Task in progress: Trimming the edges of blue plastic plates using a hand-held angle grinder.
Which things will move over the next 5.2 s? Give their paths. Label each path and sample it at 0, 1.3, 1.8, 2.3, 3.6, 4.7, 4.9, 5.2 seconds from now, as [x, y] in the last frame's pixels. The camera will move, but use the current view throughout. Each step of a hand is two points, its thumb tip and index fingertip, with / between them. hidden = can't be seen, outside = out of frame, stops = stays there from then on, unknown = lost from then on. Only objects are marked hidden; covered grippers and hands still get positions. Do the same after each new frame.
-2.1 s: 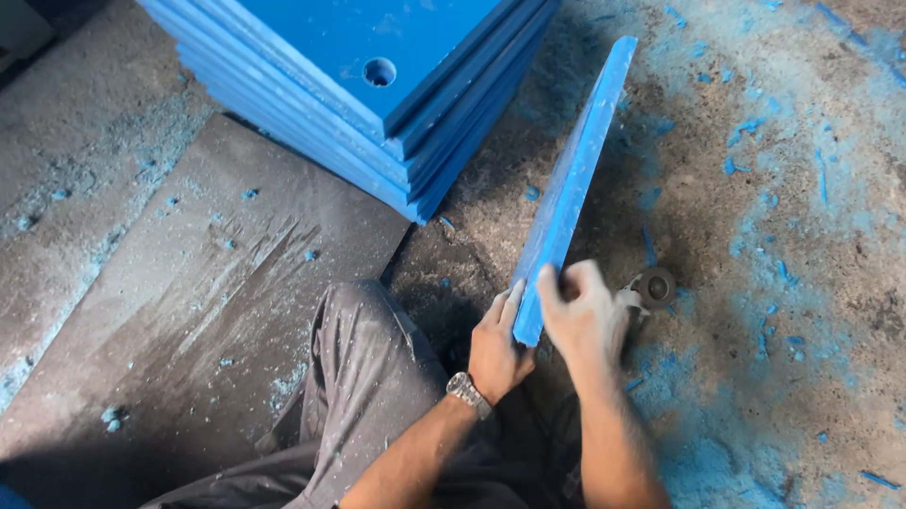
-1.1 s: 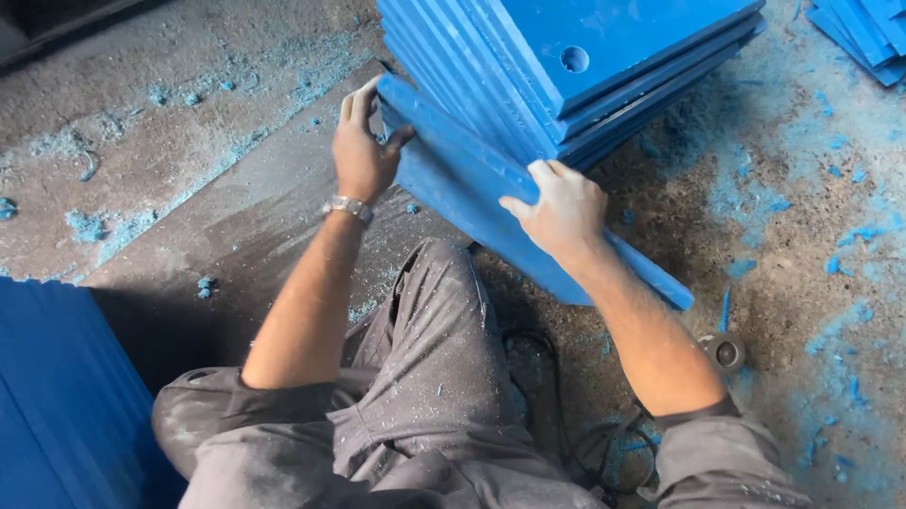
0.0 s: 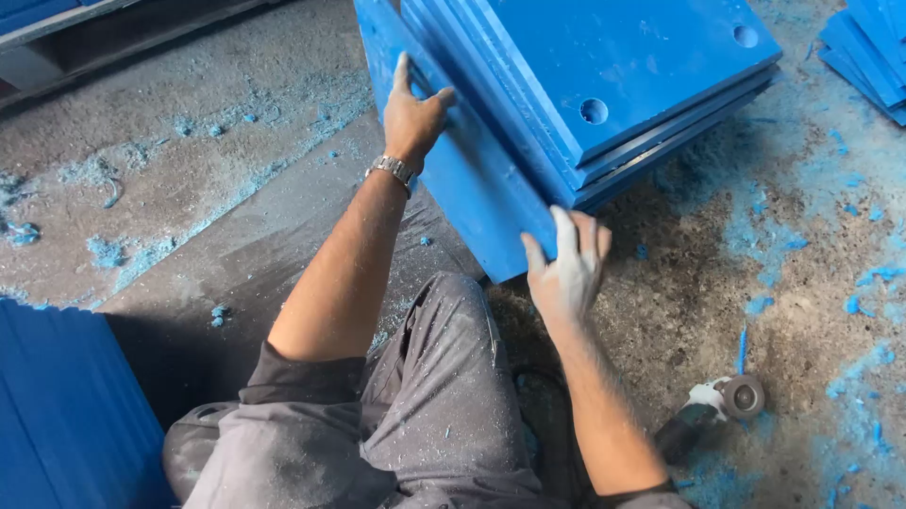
blue plastic plate: [464, 163] [433, 143] stops
blue plastic plate: hidden hidden [716, 127] [714, 188] [670, 318] [404, 401] [273, 385] [194, 352]
left hand: [451, 101]/[393, 63] [577, 179]/[625, 85] [580, 180]/[626, 85] [581, 177]/[633, 80] [561, 429]/[595, 366] [162, 502]/[138, 435] outside outside
right hand: [523, 237]/[553, 208] [715, 56]/[703, 48] [733, 112]/[749, 96] [704, 262]/[717, 253] [819, 204]/[761, 204] unknown

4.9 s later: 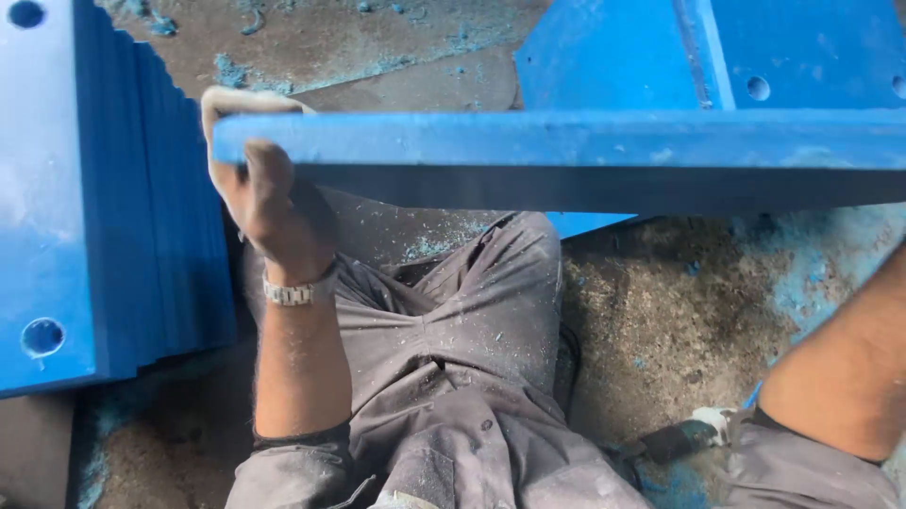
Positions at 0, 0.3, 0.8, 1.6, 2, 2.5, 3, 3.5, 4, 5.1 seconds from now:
blue plastic plate: [580, 158] [445, 131] [409, 143] [417, 123] [443, 117] [442, 120] [441, 123] [395, 148] [374, 154] [368, 163]
angle grinder: [691, 433] [691, 433] [691, 433] [691, 433] [691, 433] [687, 450] [688, 451] [759, 408] [663, 253] [603, 195]
left hand: [274, 139]/[280, 115] [183, 110]/[185, 124] [245, 123]/[243, 137] [397, 133]/[388, 94] [459, 135]/[435, 97] unknown

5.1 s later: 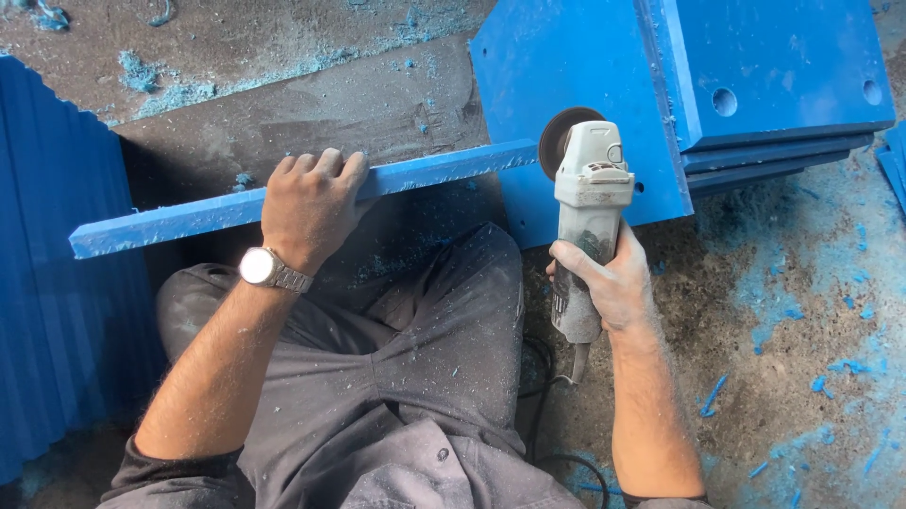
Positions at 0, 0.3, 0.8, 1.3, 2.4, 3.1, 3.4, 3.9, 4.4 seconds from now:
blue plastic plate: [319, 195] [313, 194] [307, 193] [293, 193] [361, 186] [360, 179] [362, 175] [358, 174] [350, 178]
angle grinder: [586, 226] [579, 226] [553, 229] [485, 231] [525, 227] [527, 232] [444, 252] [414, 261] [438, 251]
left hand: [371, 196]/[353, 162] [368, 194]/[351, 162] [364, 192]/[351, 160] [352, 195]/[328, 160] [270, 219]/[185, 201] [269, 213]/[183, 197] [266, 212]/[179, 195] [261, 209]/[175, 194] [258, 214]/[173, 196]
right hand: [557, 246]/[577, 218] [551, 247]/[570, 219] [525, 249]/[543, 220] [472, 250]/[490, 221] [541, 220]/[531, 204] [524, 226]/[525, 213] [463, 242]/[471, 223] [434, 253]/[449, 229] [444, 237]/[458, 221]

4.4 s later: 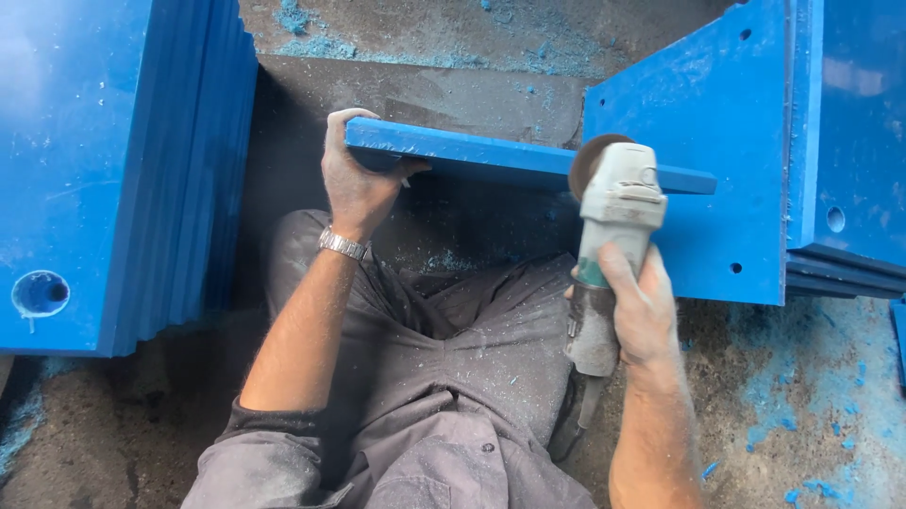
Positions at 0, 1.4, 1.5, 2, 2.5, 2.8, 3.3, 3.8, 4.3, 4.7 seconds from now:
blue plastic plate: [527, 161] [540, 164] [533, 164] [532, 165] [538, 166] [536, 167] [535, 172] [506, 169] stops
angle grinder: [612, 252] [500, 232] [456, 222] [462, 223] [495, 238] [426, 240] [635, 270] [587, 270] [745, 286] [696, 276]
left hand: [426, 163]/[372, 119] [414, 162]/[367, 119] [408, 160]/[366, 119] [410, 159]/[368, 122] [410, 162]/[369, 120] [415, 162]/[370, 124] [413, 166]/[379, 129] [404, 159]/[369, 131] [409, 165]/[371, 133] [402, 161]/[374, 128]
right hand: [612, 242]/[607, 233] [495, 228]/[501, 217] [449, 226]/[463, 211] [448, 224]/[460, 213] [478, 248]/[483, 229] [430, 268]/[429, 232] [629, 281]/[612, 259] [596, 289]/[573, 261] [748, 294]/[730, 273] [702, 298]/[689, 261]

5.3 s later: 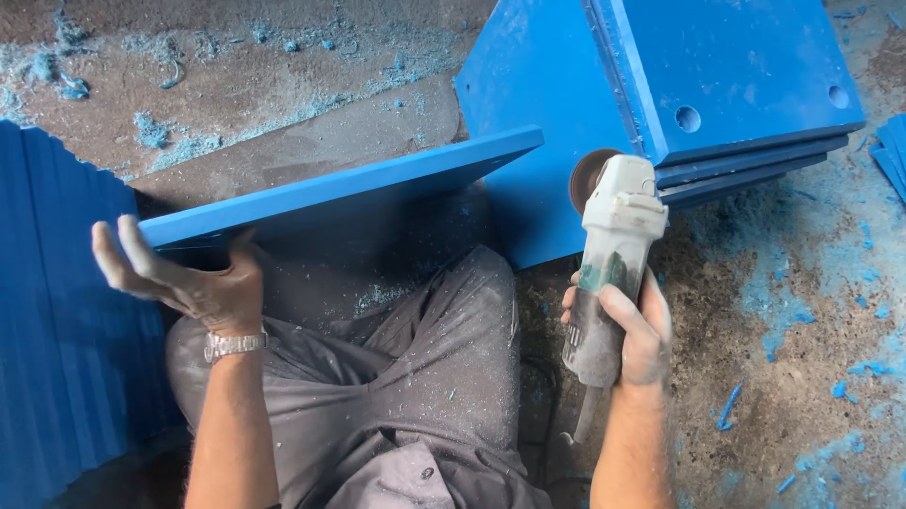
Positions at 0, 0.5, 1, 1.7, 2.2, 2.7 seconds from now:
blue plastic plate: [347, 195] [347, 194] [377, 112] [341, 204] [328, 203] [340, 197]
angle grinder: [612, 264] [620, 329] [651, 323] [587, 282] [484, 280] [193, 375]
left hand: [257, 223]/[164, 210] [502, 144]/[507, 128] [406, 31]/[380, 9] [241, 240]/[190, 216] [245, 244]/[183, 220] [223, 233]/[184, 215]
right hand: [609, 291]/[601, 256] [621, 354]/[605, 320] [649, 355]/[631, 314] [580, 320]/[575, 270] [474, 327]/[479, 264] [190, 435]/[208, 342]

